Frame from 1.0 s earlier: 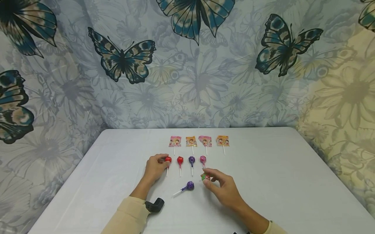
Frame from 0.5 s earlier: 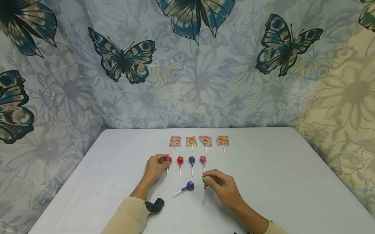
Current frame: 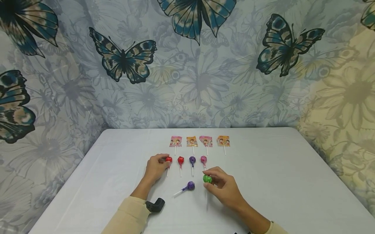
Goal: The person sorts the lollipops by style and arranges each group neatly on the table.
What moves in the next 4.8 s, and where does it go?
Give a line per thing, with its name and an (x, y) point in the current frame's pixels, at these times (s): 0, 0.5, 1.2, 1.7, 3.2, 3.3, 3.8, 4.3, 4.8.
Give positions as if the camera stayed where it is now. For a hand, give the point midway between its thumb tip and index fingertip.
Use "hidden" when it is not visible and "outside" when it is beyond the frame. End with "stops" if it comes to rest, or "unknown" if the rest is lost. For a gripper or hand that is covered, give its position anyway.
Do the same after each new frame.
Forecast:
green round lollipop: (207, 180) (215, 171) (218, 157) (215, 154) (215, 159) stops
right hand: (209, 179) (218, 171) (222, 157) (220, 153) (221, 156) (222, 154) (223, 152) (212, 162) (201, 170)

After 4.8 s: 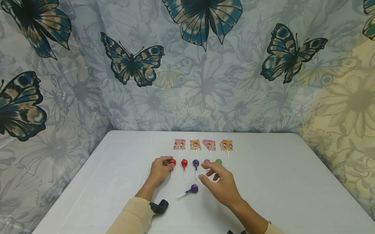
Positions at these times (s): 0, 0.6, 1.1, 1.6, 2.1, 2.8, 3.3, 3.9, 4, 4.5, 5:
purple round lollipop: (193, 189) (193, 189) (191, 191) (193, 188) (194, 187) (200, 178) (220, 163) (233, 155) (234, 155) (232, 157) (229, 161)
right hand: (205, 172) (199, 178) (197, 184) (198, 188) (199, 186) (203, 177) (223, 161) (238, 153) (238, 153) (237, 154) (234, 159)

